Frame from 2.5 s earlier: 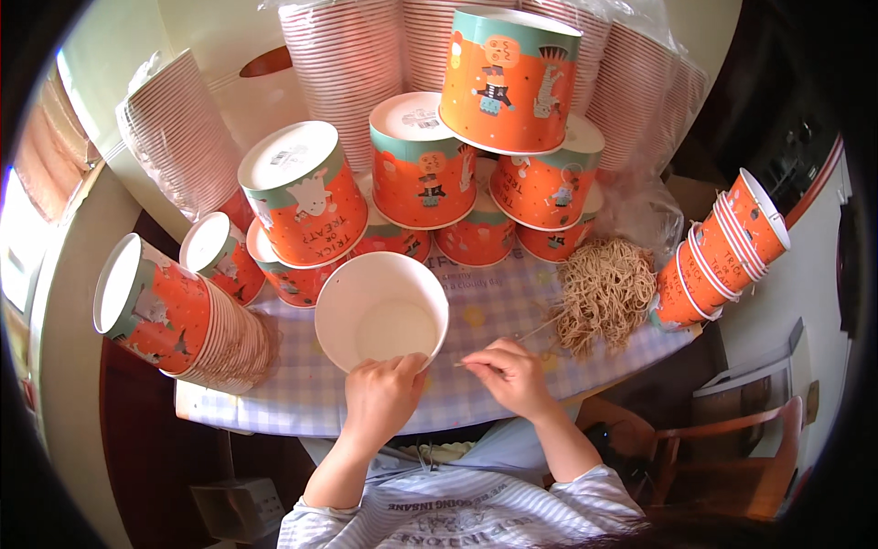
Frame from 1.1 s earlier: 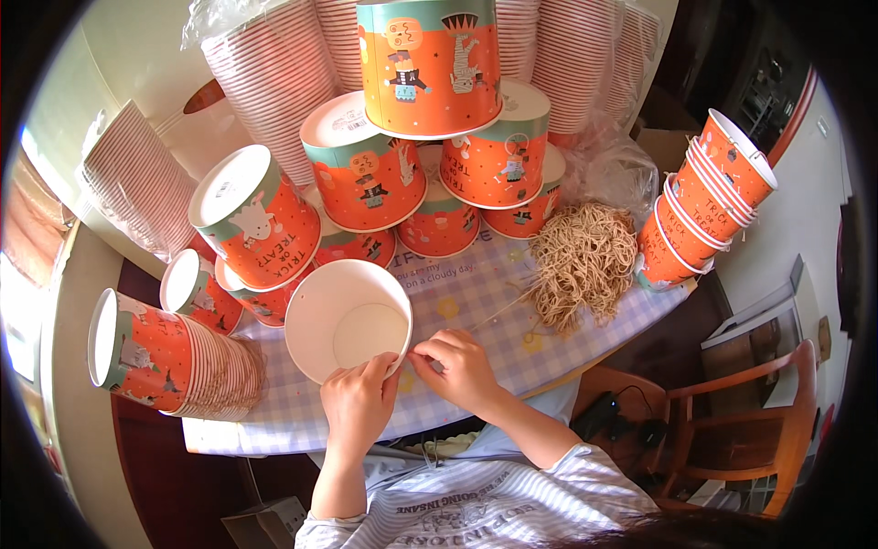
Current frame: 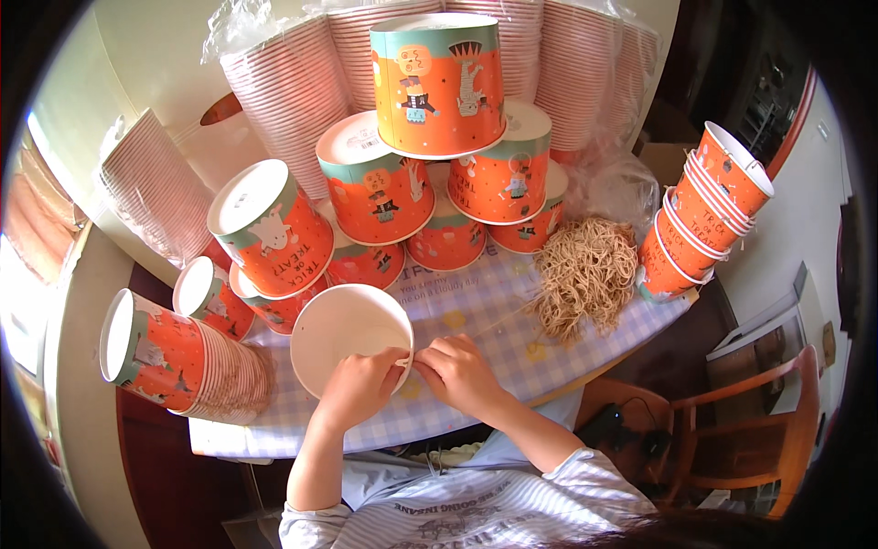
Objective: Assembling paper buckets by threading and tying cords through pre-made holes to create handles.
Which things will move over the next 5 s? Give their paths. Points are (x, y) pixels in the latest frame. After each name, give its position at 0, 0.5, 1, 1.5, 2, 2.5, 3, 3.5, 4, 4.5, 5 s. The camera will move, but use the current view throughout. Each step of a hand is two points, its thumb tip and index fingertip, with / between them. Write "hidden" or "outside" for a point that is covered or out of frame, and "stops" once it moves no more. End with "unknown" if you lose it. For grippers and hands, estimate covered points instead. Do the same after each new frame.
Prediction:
thin tan cord: (483, 336) (417, 360) (439, 356) (443, 345) (437, 340) (434, 336) (431, 330) (424, 335) stops
left hand: (399, 367)/(407, 356) (397, 361)/(398, 359) (383, 339)/(392, 348) (431, 352)/(434, 345) (426, 346)/(431, 340) (430, 346)/(432, 342) (421, 335)/(424, 335) (417, 343)/(412, 334) (412, 331)/(402, 321) (410, 354)/(410, 347) (406, 341)/(410, 331)
right hand: (421, 365)/(419, 361) (425, 364)/(429, 351) (455, 366)/(459, 360) (448, 347)/(455, 344) (457, 335)/(447, 337) (453, 330)/(439, 331) (442, 336)/(443, 330) (422, 352)/(435, 331) (420, 342)/(432, 321) (424, 342)/(437, 317) (423, 342)/(432, 326)

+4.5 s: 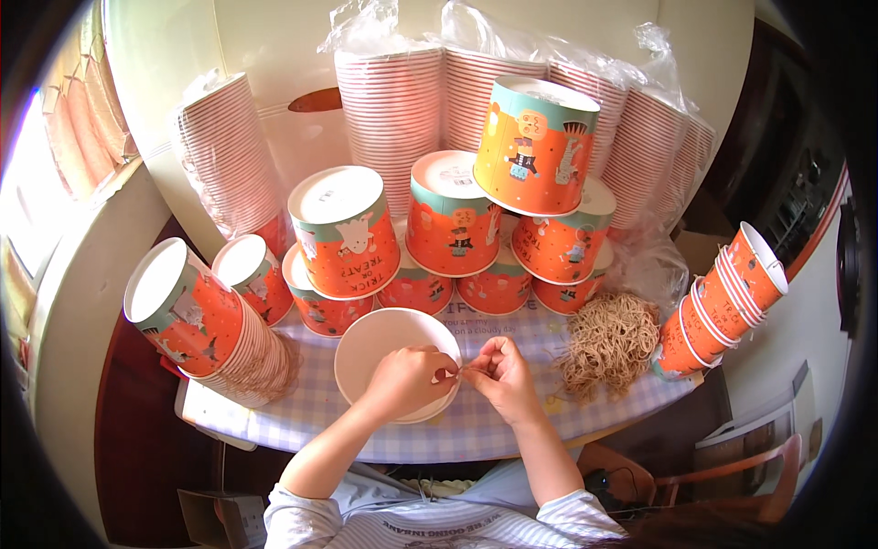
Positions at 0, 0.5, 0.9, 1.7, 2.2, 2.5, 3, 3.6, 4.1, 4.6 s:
thin tan cord: (461, 372) (461, 367) (460, 370) (461, 378) (463, 378) (463, 377) (463, 378) (460, 384) (461, 387) (461, 392)
left hand: (450, 380)/(450, 374) (450, 367)/(455, 359) (451, 372)/(457, 362) (450, 379)/(457, 359) (454, 379)/(455, 356) (452, 380)/(455, 359) (450, 380)/(454, 375) (447, 373)/(451, 367) stops
right hand: (465, 372)/(481, 352) (463, 371)/(476, 359) (462, 373)/(476, 362) (463, 378)/(471, 371) (464, 384)/(466, 375) (467, 378)/(468, 371) (470, 377)/(470, 374) (469, 388)/(469, 384) (473, 394)/(474, 389) (470, 400)/(471, 399)

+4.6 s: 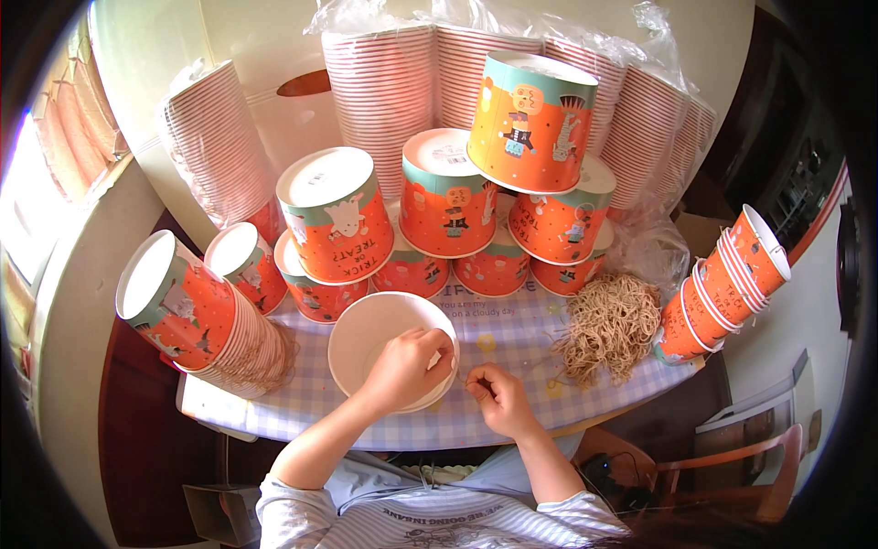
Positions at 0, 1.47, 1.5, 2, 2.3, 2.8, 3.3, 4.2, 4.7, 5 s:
orange paper bucket with white interior: (392, 351) (408, 338) (408, 338) (415, 338) (419, 339) stops
thin tan cord: (460, 377) (498, 411) stops
left hand: (449, 359)/(446, 353) (447, 420)/(443, 415) (446, 420)/(443, 416) (442, 425)/(439, 421) (435, 423)/(435, 421) (436, 425)/(433, 418) (444, 421)/(443, 418) (438, 412)/(440, 408) (447, 421)/(442, 413) (448, 417)/(447, 416)
right hand: (469, 385)/(470, 384) (450, 425)/(453, 420) (451, 425)/(454, 420) (457, 426)/(461, 425) (451, 436)/(453, 435) (450, 436)/(453, 435) (452, 435)/(456, 435) stops

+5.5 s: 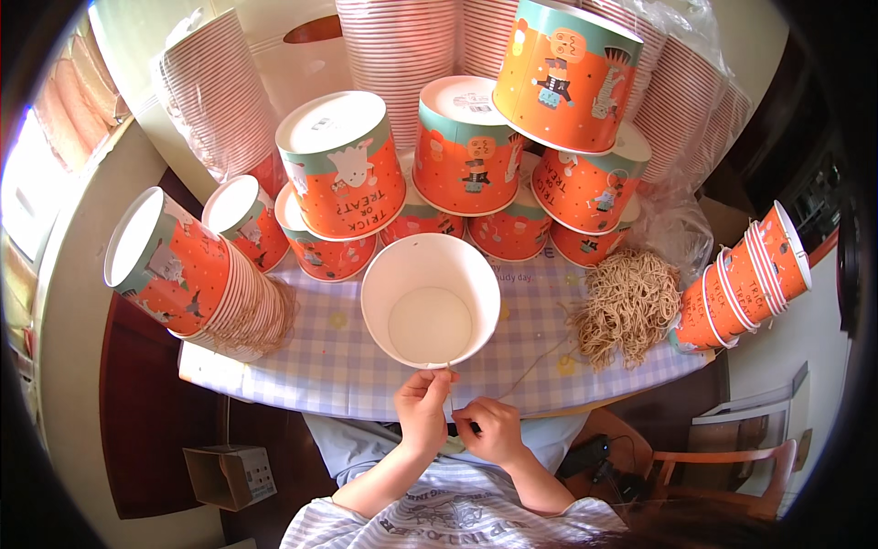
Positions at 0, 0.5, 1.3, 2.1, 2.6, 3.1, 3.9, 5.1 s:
orange paper bucket with white interior: (431, 301) (443, 292) (446, 309) (384, 354) (385, 358) (391, 361) (375, 371) (365, 380)
thin tan cord: (505, 395) (503, 398) (534, 405) (469, 428) (451, 387) (444, 393) (445, 400) (429, 411)
left hand: (443, 373)/(446, 373) (442, 360)/(441, 361) (394, 367)/(407, 360) (317, 337)/(318, 342) (325, 322)/(327, 327) (437, 356)/(434, 350) (443, 413)/(427, 395) (408, 433)/(404, 418)
right hand: (461, 416)/(463, 416) (453, 420)/(457, 422) (700, 442)/(676, 463) (567, 434)/(555, 444) (516, 335)/(509, 314) (523, 334)/(499, 331) (469, 380)/(486, 350) (443, 387)/(462, 370)

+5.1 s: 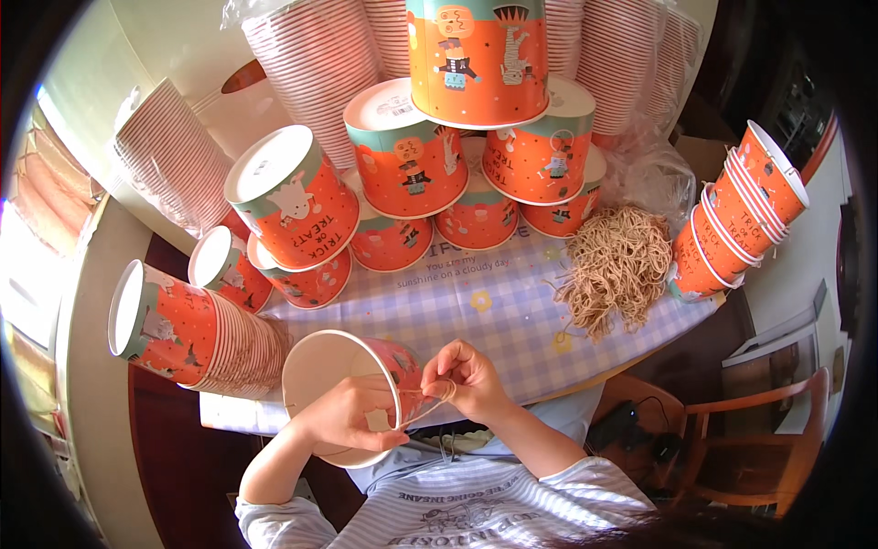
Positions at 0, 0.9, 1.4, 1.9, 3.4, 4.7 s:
orange paper bucket with white interior: (351, 397) (349, 393) (357, 386) (366, 374) stops
thin tan cord: (418, 416) (425, 410) (431, 406) (432, 395) (398, 361) (400, 375)
left hand: (401, 441)/(396, 426) (392, 384)/(386, 367) (411, 386)/(413, 376) (428, 367)/(425, 357) (428, 340)/(433, 340) (426, 340)/(422, 334)
right hand: (427, 390)/(444, 370) (423, 378)/(438, 354) (435, 371)/(449, 349) (441, 353)/(456, 334) (423, 335)/(422, 323) (432, 347)/(442, 332)

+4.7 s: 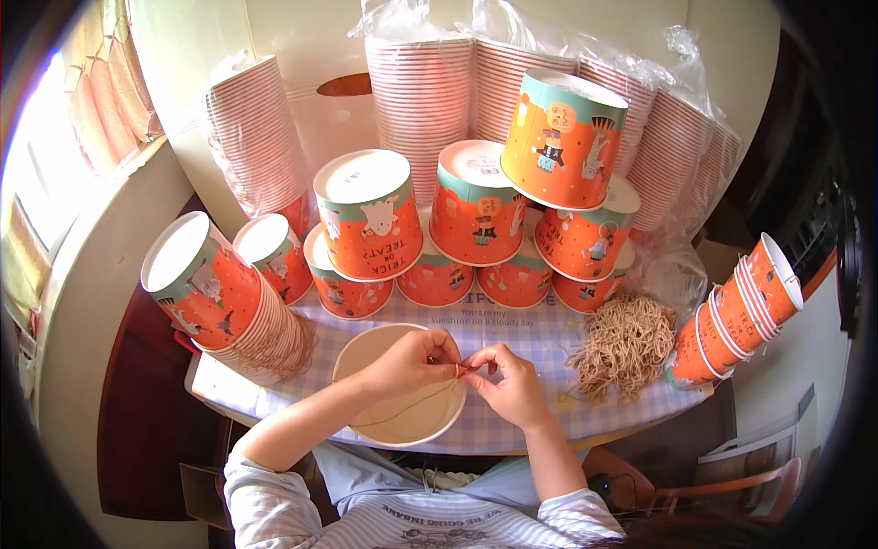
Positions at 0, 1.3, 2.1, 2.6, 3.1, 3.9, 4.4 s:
right hand: (462, 377)/(475, 366) (467, 369)/(489, 360) (468, 369)/(491, 360) (466, 366)/(488, 358) (464, 369)/(484, 361) (465, 378)/(473, 373) (466, 374)/(471, 369)

